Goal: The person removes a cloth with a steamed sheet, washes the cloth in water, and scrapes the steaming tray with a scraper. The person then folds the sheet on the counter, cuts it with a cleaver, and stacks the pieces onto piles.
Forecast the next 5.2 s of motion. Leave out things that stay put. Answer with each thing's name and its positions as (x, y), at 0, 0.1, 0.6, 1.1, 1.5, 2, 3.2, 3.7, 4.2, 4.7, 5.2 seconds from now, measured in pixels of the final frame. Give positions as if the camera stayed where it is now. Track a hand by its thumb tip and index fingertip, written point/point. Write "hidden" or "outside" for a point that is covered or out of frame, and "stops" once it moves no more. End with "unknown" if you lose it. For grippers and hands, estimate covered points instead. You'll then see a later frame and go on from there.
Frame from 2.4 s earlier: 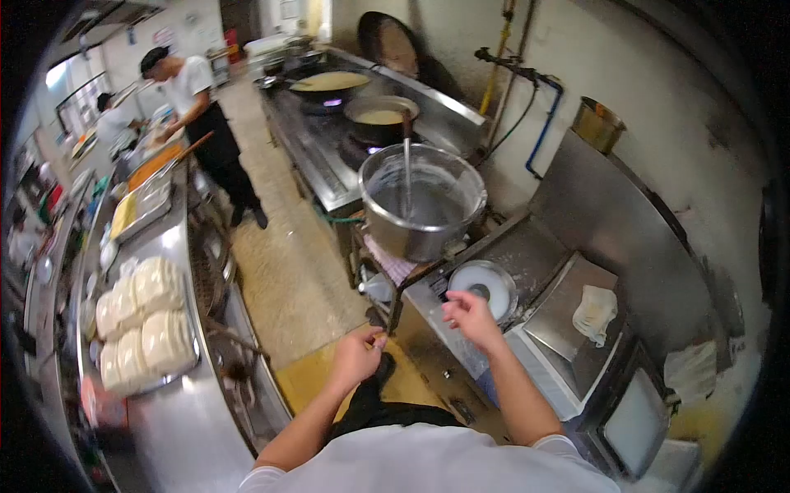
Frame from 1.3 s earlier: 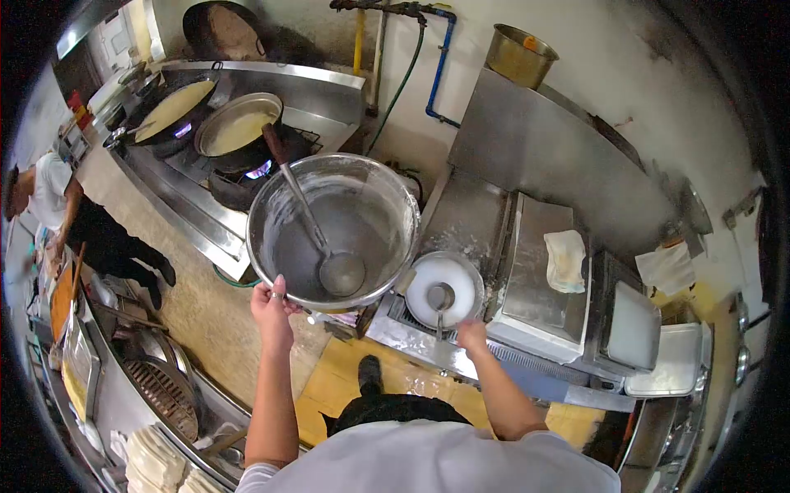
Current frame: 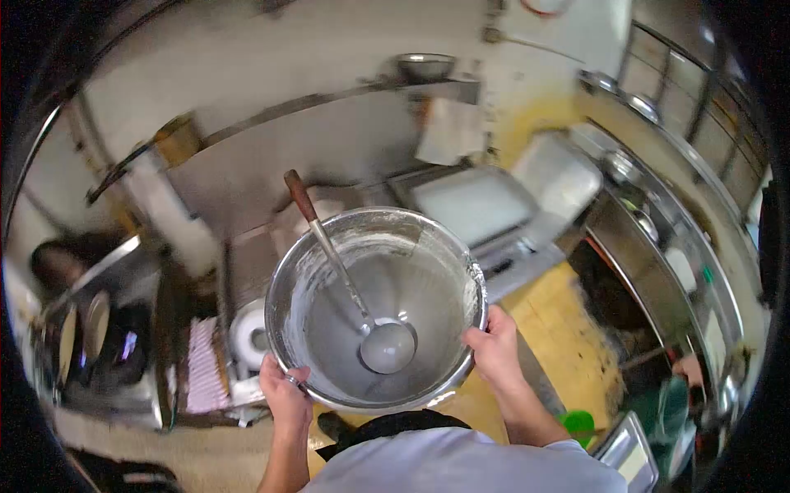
large steel batter pot with ladle: (375, 308) (452, 295) (610, 267) (654, 244) (651, 221) (632, 180) (597, 133) stops
nested steel mixing bowls: (618, 165) (618, 165) (618, 165) (618, 165) (618, 165) (618, 165) (618, 165) (626, 162) (631, 160) (638, 139) (621, 117)
left hand: (304, 370)/(293, 355) (381, 348)/(370, 332) (581, 253)/(581, 242) (638, 218)/(637, 213) (646, 200)/(645, 195) (630, 168)/(629, 164) (601, 124)/(601, 122) (603, 118)/(602, 117) (604, 117)/(603, 120) (619, 143)/(618, 145) (621, 155)/(619, 155)
right hand: (465, 334)/(467, 322) (533, 328)/(537, 318) (648, 297)/(649, 296) (678, 265)/(679, 264) (678, 234)/(678, 234) (662, 185)/(662, 186) (627, 131)/(627, 132) (639, 167)/(636, 168) (639, 172)/(638, 172) (642, 154)/(642, 154) (625, 126)/(623, 128)

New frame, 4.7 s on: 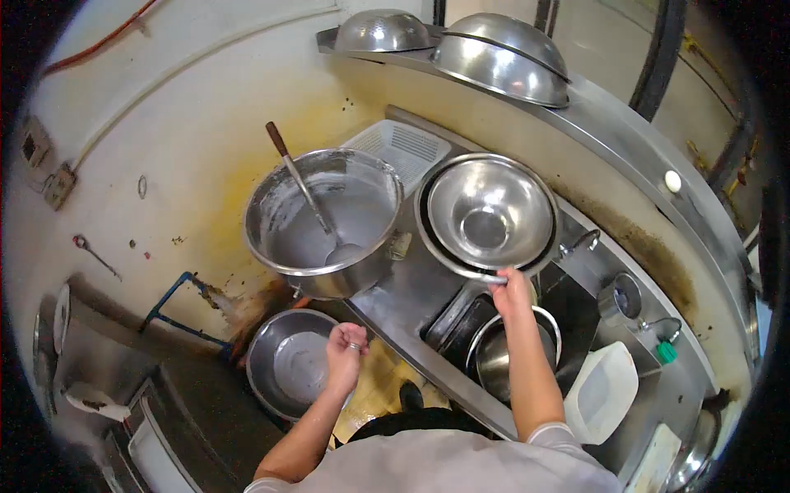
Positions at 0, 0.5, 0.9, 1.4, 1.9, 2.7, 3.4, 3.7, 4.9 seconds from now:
nested steel mixing bowls: (486, 217) (425, 142) (381, 161) hidden hidden hidden hidden hidden hidden
left hand: (360, 329)/(359, 331) (369, 367)/(365, 364) (347, 413)/(345, 408) outside unknown
right hand: (501, 272)/(501, 263) (447, 161)/(444, 164) (421, 324)/(421, 319) outside outside unknown

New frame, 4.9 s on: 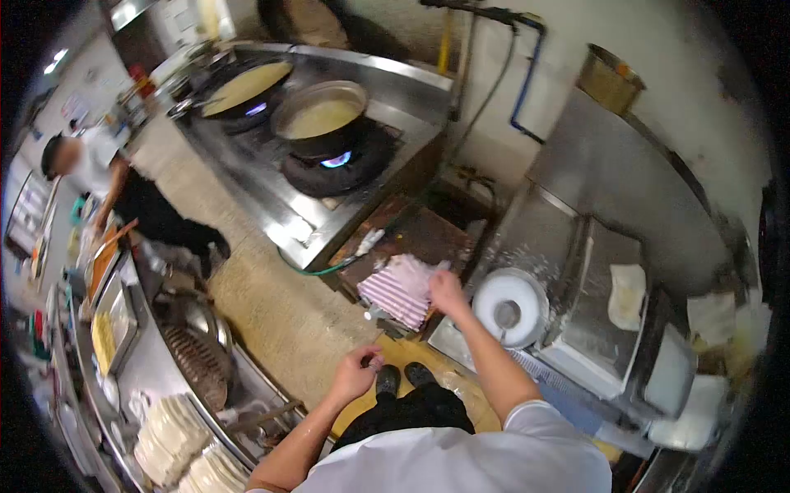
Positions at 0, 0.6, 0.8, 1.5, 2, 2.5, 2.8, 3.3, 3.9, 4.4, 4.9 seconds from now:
pink striped towel: (401, 290) (521, 357) (608, 340) (628, 327) (628, 327) (636, 325) (587, 325) (395, 291) (399, 298) (379, 281) (381, 283)
steel steamer lid: (605, 302) (605, 302) (605, 302) (600, 295) (608, 292) (614, 263) (553, 258) (430, 252) (436, 265) (407, 246) (409, 247)
stained white rag: (626, 296) (626, 296) (626, 296) (617, 282) (625, 283) (635, 260) (580, 250) (427, 234) (440, 246) (409, 231) (410, 236)
left hand: (380, 360)/(378, 350) (526, 376)/(533, 357) (560, 356)/(568, 336) (594, 342)/(594, 331) (585, 340)/(582, 331) (568, 339)/(566, 329) (548, 325)/(545, 321) (317, 270)/(321, 268) (295, 272)/(300, 271) (304, 276)/(308, 276) (338, 278)/(343, 277)
right hand: (433, 276)/(433, 281) (536, 355)/(532, 347) (620, 345)/(619, 346) (646, 288)/(649, 290) (653, 286)/(655, 287) (666, 269)/(667, 269) (613, 259)/(617, 258) (411, 223)/(426, 224) (417, 234)/(434, 237) (392, 220)/(407, 224) (396, 228)/(412, 233)

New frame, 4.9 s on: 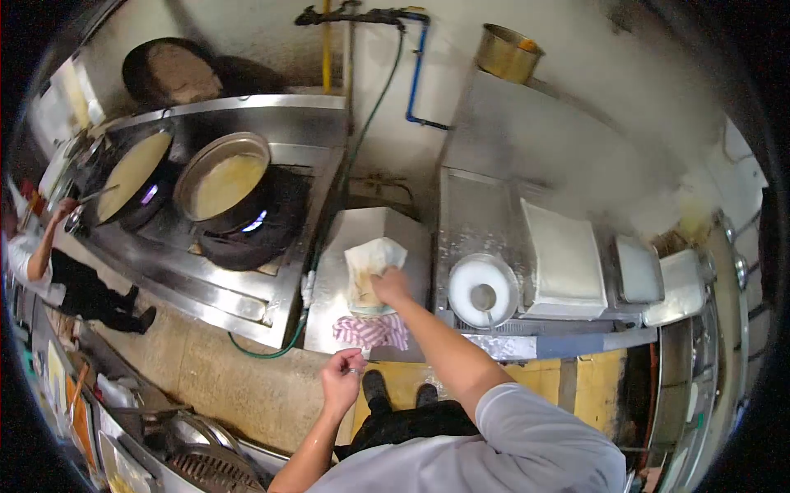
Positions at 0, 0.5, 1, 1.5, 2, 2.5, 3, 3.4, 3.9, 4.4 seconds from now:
left hand: (357, 357)/(358, 352) (465, 359)/(465, 351) (589, 396)/(587, 390) (603, 368)/(601, 366) (621, 346)/(619, 343) (633, 356)/(628, 354) (624, 374)/(617, 373) (586, 383)/(579, 381) (522, 403)/(516, 402) (512, 397)/(506, 397)
right hand: (371, 277)/(385, 273) (488, 362)/(493, 350) (586, 399)/(586, 396) (603, 364)/(604, 363) (602, 348)/(602, 347) (597, 356)/(598, 355) (591, 357)/(593, 355) (576, 381)/(572, 381) (499, 360)/(499, 356) (499, 364)/(503, 364)

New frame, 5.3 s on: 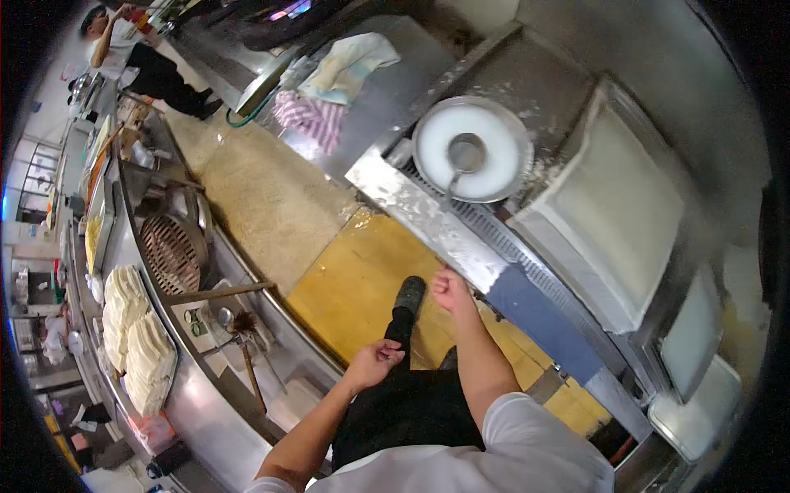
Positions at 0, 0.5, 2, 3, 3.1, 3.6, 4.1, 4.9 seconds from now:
white steaming cloth: (607, 212) (607, 212) (606, 195) (697, 264) (704, 303) outside outside outside
steamed rice sheet: (614, 207) (614, 207) (600, 194) (667, 253) (671, 279) outside outside outside
left hand: (399, 355)/(396, 351) (505, 402)/(500, 391) (600, 81)/(590, 80) (657, 102)/(652, 104) (679, 186)/(668, 185) unknown
right hand: (438, 274)/(443, 275) (506, 406)/(504, 404) (686, 185)/(686, 184) unknown

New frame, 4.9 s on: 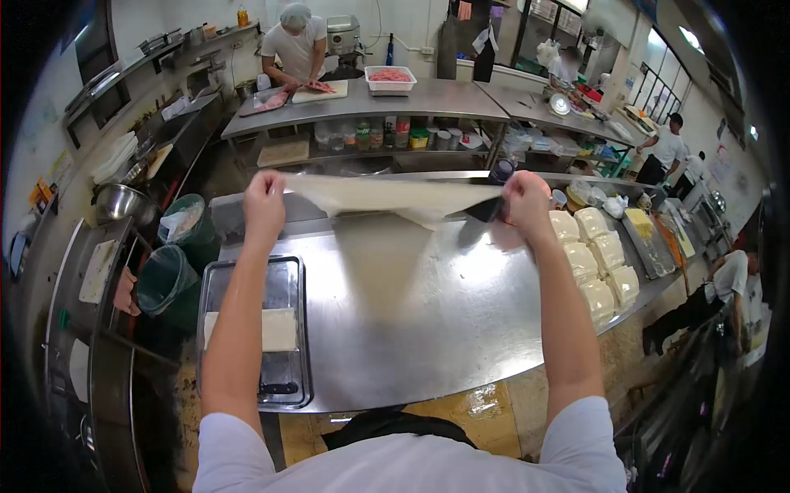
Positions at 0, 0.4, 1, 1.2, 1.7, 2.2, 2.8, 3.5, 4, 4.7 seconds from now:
white steaming cloth: (395, 200) (398, 303) (388, 287) (386, 282) (384, 280) (384, 277) (383, 289) (388, 310) (388, 303) (409, 362)
steamed rice sheet: (395, 200) (389, 297) stops
left hand: (279, 180)/(281, 183) (318, 387)/(316, 386) (378, 261)/(375, 253) (370, 256)/(364, 245) (381, 254)/(375, 238) (335, 255)/(329, 241) (319, 245)/(317, 242) (334, 248)/(322, 232) (332, 286)/(331, 282) (362, 417)/(362, 415)
right hand: (509, 192)/(508, 190) (489, 374)/(489, 373) (431, 246)/(437, 253) (439, 230)/(442, 233) (414, 247)/(421, 237) (441, 243)/(449, 238) (443, 236)/(441, 234) (446, 277)/(442, 269) (445, 271)/(442, 267) (494, 386)/(492, 383)

